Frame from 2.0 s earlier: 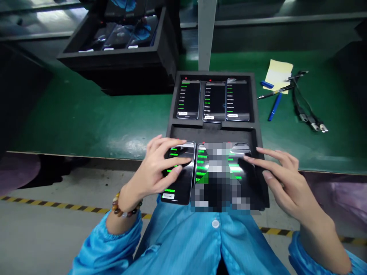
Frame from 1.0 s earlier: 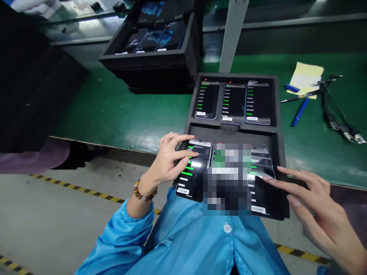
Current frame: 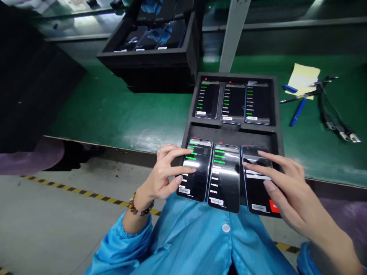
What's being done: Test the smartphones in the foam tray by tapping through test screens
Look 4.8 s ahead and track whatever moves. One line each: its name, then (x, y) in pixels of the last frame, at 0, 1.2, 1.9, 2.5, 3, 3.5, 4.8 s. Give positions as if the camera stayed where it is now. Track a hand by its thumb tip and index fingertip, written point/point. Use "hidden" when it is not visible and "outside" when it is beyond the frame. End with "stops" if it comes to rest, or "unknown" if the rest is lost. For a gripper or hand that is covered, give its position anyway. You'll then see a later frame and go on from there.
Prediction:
left hand: (181, 178)/(196, 173) (176, 171)/(191, 165) (196, 210)/(200, 176) (211, 202)/(212, 205) (204, 197)/(209, 203) unknown
right hand: (266, 184)/(248, 167) (273, 189)/(256, 170) (252, 212)/(258, 191) (259, 209)/(250, 214) (252, 208)/(242, 211) (240, 204)/(238, 206) (288, 205)/(273, 187)

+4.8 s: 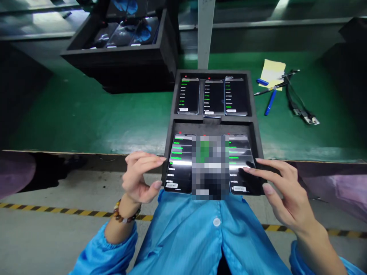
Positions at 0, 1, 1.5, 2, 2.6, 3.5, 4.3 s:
left hand: (161, 181)/(162, 164) (163, 181)/(173, 173) (180, 155)/(194, 151) (185, 163)/(196, 147) (188, 164)/(195, 148) (188, 169)/(192, 152) (176, 144)/(192, 135)
right hand: (265, 185)/(251, 171) (247, 172)/(247, 150) (228, 162)/(245, 144) (225, 153)/(246, 141) (226, 155)/(247, 142) (225, 153)/(248, 145) (198, 155)/(216, 141)

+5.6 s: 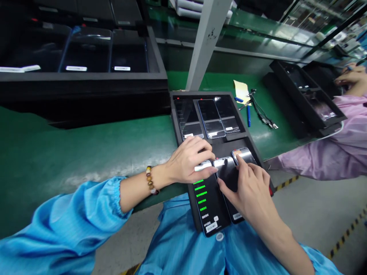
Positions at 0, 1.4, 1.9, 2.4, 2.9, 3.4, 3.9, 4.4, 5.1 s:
left hand: (217, 171)/(214, 161) (196, 198)/(203, 188) (207, 197)/(208, 180) unknown
right hand: (221, 177)/(236, 155) (270, 177)/(262, 169) (265, 189)/(255, 181) unknown

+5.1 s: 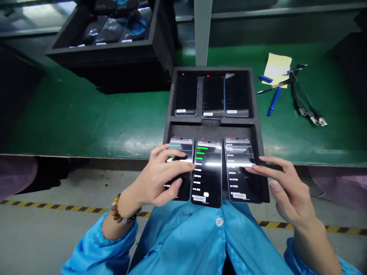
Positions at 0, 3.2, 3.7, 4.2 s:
bunch of black USB adapter cables: (303, 99) hidden hidden (292, 228)
left hand: (178, 178)/(193, 167) (183, 173)/(199, 169) (163, 187)/(180, 177) (163, 198)/(179, 184)

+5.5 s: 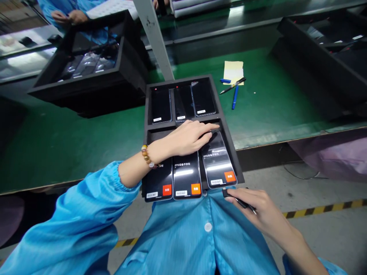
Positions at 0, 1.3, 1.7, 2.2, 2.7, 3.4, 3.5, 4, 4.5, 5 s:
bunch of black USB adapter cables: (240, 202) (262, 202) (236, 209) (213, 204) (212, 206) (201, 208) (200, 208) (190, 204) (188, 208) (183, 207)
left hand: (213, 135)/(219, 128) (211, 140)/(218, 125) (192, 138)/(198, 119) (192, 143)/(196, 132) (193, 149)/(198, 135) (171, 138)/(178, 127) (167, 139)/(172, 130) (158, 142)/(165, 136) (156, 142)/(164, 140) (153, 140)/(161, 132)
right hand: (231, 203)/(223, 196) (279, 206)/(271, 216) (222, 227)/(229, 230) (192, 217)/(190, 211) (192, 210)/(191, 206) (174, 240)/(181, 238) (164, 233)/(174, 234) (148, 220)/(167, 220) (154, 255)/(153, 250) (153, 230)/(158, 225)

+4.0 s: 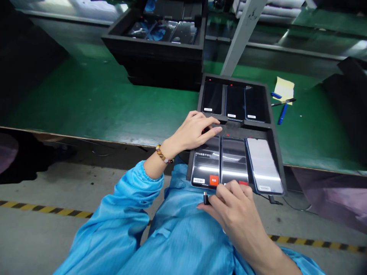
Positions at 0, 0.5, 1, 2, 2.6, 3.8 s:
bunch of black USB adapter cables: (241, 200) (237, 203) (232, 200) (244, 197) (258, 191) (258, 191)
left hand: (221, 131)/(220, 127) (219, 130)/(217, 130) (218, 127)/(219, 122) (216, 128)/(219, 123) (192, 142)/(203, 137) (198, 157)/(208, 150)
right hand: (201, 203)/(213, 209) (206, 239)/(203, 234) (206, 214)/(206, 211) (210, 196)/(212, 194) (280, 213)/(270, 199) (266, 188)/(253, 170)

